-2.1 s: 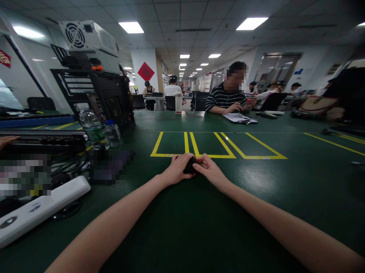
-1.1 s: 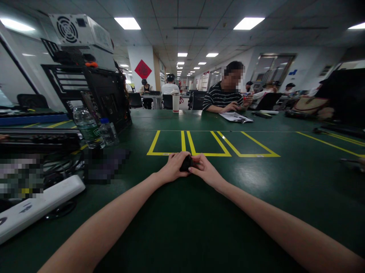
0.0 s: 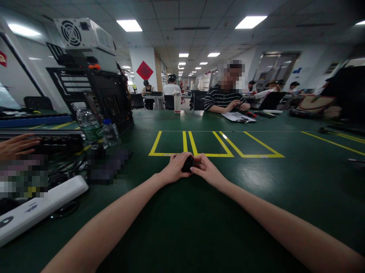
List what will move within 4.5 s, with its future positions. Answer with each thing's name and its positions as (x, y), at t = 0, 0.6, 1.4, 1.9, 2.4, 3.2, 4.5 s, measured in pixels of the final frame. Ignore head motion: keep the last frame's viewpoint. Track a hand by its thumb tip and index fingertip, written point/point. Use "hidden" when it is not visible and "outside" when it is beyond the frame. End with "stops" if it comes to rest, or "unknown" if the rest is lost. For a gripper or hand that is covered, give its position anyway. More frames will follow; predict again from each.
black computer mouse: (188, 164) (187, 164) (188, 164) (188, 164) (189, 164) (191, 162) (111, 218)
left hand: (192, 174)/(195, 157) (192, 174)/(194, 157) (193, 174)/(194, 157) (192, 173)/(195, 157) (193, 174)/(194, 157) (197, 172)/(192, 159) (123, 232)/(124, 200)
right hand: (192, 167)/(192, 161) (192, 167)/(192, 160) (193, 164)/(192, 159) (193, 167)/(193, 162) (196, 165)/(192, 158) (199, 171)/(197, 157) (113, 224)/(116, 204)

